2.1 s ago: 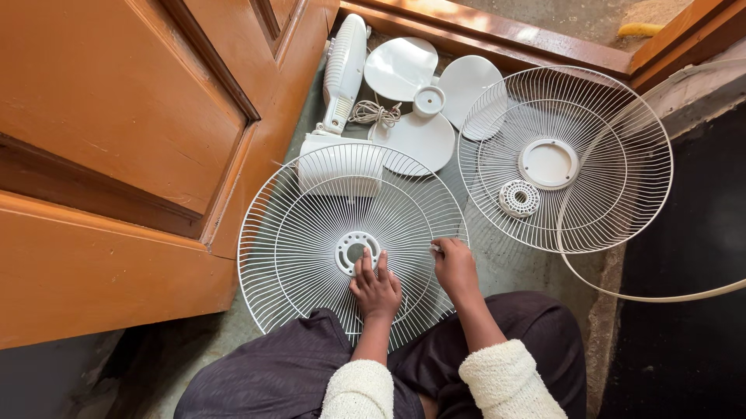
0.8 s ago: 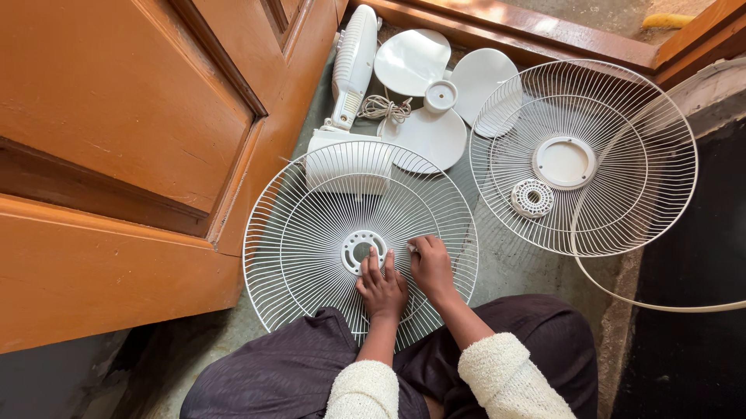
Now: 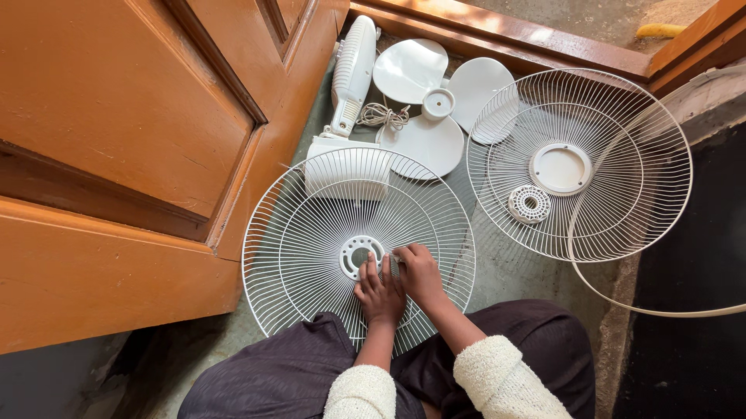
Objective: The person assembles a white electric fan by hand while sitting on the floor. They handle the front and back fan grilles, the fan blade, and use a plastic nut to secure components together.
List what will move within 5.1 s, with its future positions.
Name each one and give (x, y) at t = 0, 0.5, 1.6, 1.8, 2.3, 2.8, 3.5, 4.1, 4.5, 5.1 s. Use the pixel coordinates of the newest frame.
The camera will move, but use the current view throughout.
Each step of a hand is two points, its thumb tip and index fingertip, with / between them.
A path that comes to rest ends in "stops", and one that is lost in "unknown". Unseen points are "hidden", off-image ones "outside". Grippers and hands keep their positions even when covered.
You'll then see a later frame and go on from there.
small white cleaning cloth: (397, 260) (394, 260) (402, 259) (413, 261) (417, 260) (422, 258) (405, 260) (396, 265) (413, 269) (427, 272)
right hand: (401, 260)/(396, 253) (396, 260)/(391, 252) (401, 260)/(404, 254) (413, 261)/(416, 257) (433, 265)/(432, 257) (426, 257)/(424, 250) (404, 260)/(404, 251) (400, 265)/(396, 261) (415, 269)/(410, 264) (431, 272)/(426, 271)

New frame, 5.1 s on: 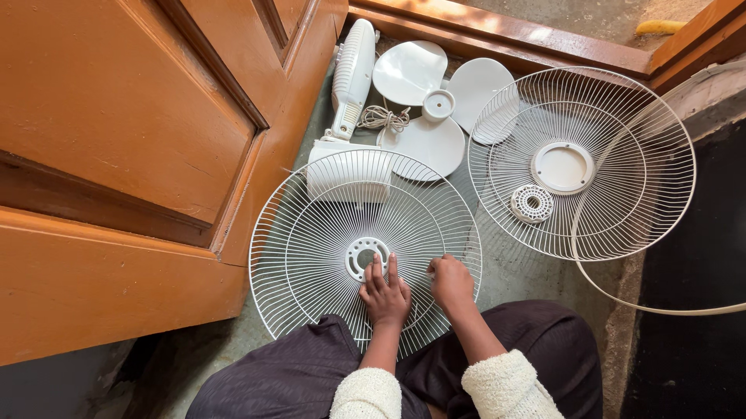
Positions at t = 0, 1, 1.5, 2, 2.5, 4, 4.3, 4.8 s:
small white cleaning cloth: (431, 274) (408, 267) (401, 266) (417, 261) (434, 259) (457, 248) (458, 256) (449, 272)
right hand: (435, 273)/(430, 272) (408, 269)/(407, 261) (401, 267)/(398, 258) (416, 260)/(416, 255) (435, 260)/(435, 254) (451, 245)/(454, 239) (451, 254)/(454, 250) (445, 272)/(447, 266)

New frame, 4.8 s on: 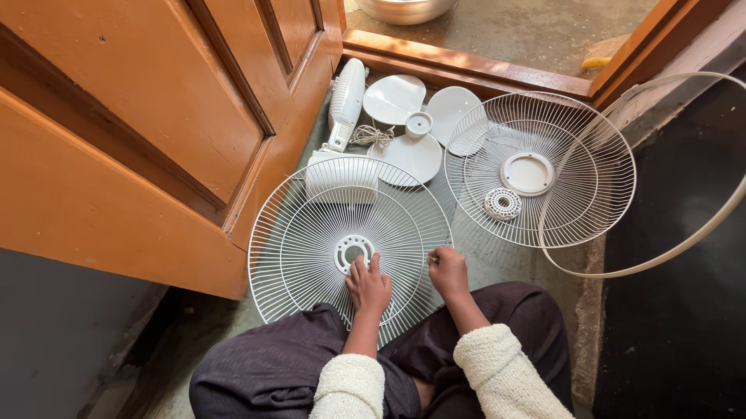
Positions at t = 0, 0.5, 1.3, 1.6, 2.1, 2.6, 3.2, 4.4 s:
small white cleaning cloth: (432, 260) (421, 294) hidden hidden hidden hidden (399, 257) (393, 255)
right hand: (429, 260)/(430, 255) (422, 297)/(421, 295) (414, 261)/(413, 257) (411, 262)/(410, 257) (405, 262)/(403, 258) (415, 264)/(408, 257) (403, 259)/(398, 253) (392, 256)/(391, 250)

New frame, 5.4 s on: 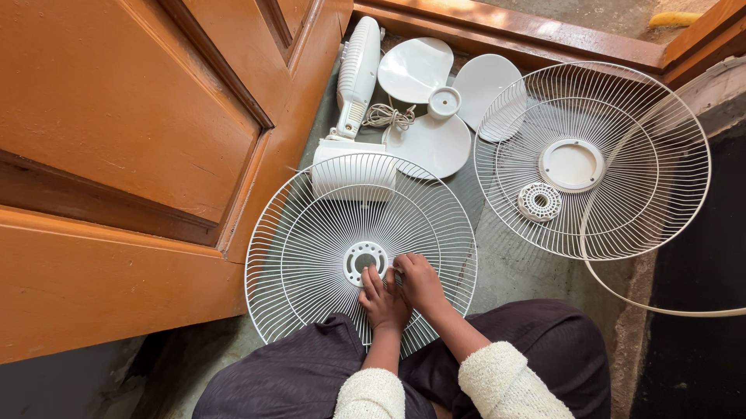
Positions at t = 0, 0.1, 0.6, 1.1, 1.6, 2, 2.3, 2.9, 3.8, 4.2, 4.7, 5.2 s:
small white cleaning cloth: (397, 271) (397, 271) (398, 272) (401, 267) (431, 268) (421, 269) (417, 269) (413, 269) (400, 274) (400, 273) (403, 268) (408, 271)
right hand: (398, 271)/(397, 264) (397, 270)/(396, 265) (399, 269)/(396, 262) (398, 269)/(398, 258) (435, 270)/(432, 263) (425, 271)/(422, 266) (419, 271)/(417, 267) (416, 272)/(412, 267) (402, 275)/(400, 268) (400, 273)/(397, 268) (401, 270)/(400, 260) (430, 279)/(424, 276)

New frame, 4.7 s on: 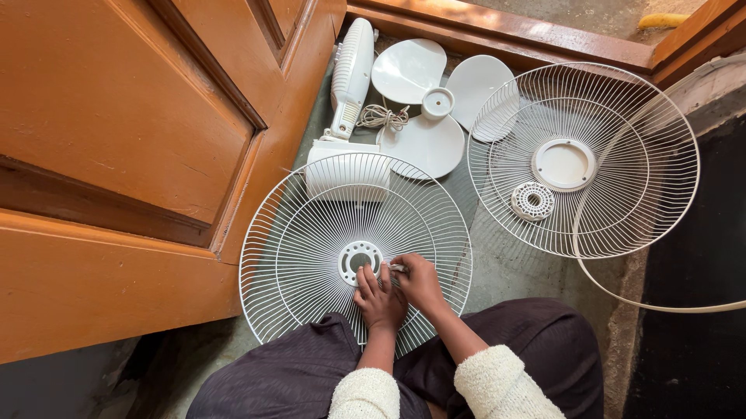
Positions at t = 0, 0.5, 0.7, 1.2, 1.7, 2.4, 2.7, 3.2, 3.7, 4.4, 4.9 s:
small white cleaning cloth: (397, 268) (402, 271) (404, 272) (409, 275) (405, 275) (400, 273) (396, 274) (396, 271) (417, 253) stops
right hand: (395, 270)/(394, 260) (425, 279)/(419, 275) (422, 278)/(416, 274) (411, 275)/(409, 271) (408, 275)/(405, 271) (403, 275)/(398, 266) (399, 275)/(395, 266) (396, 272)/(392, 264) (417, 255)/(415, 247) (412, 255)/(413, 248) (409, 256)/(411, 249)

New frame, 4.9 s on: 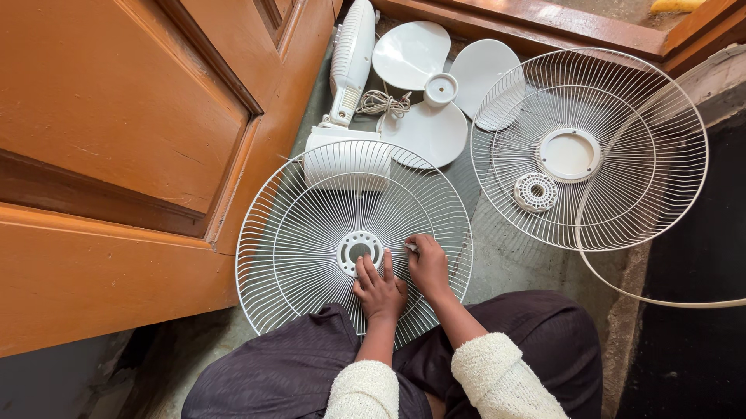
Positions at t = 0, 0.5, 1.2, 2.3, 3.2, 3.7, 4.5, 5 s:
small white cleaning cloth: (411, 247) (398, 253) (430, 231) (415, 269) (416, 265) (418, 264) (425, 261) (426, 267)
left hand: (394, 278)/(384, 249) (397, 275)/(383, 250) (395, 277)/(383, 248) (386, 288)/(384, 262) (394, 273)/(382, 252) (410, 269)/(396, 251) (424, 266)/(420, 256) (424, 268)/(425, 266)
right hand: (408, 247)/(410, 240) (398, 254)/(395, 246) (429, 232)/(428, 225) (421, 279)/(417, 266) (423, 269)/(415, 259) (424, 266)/(416, 251) (432, 265)/(433, 253) (435, 263)/(441, 256)

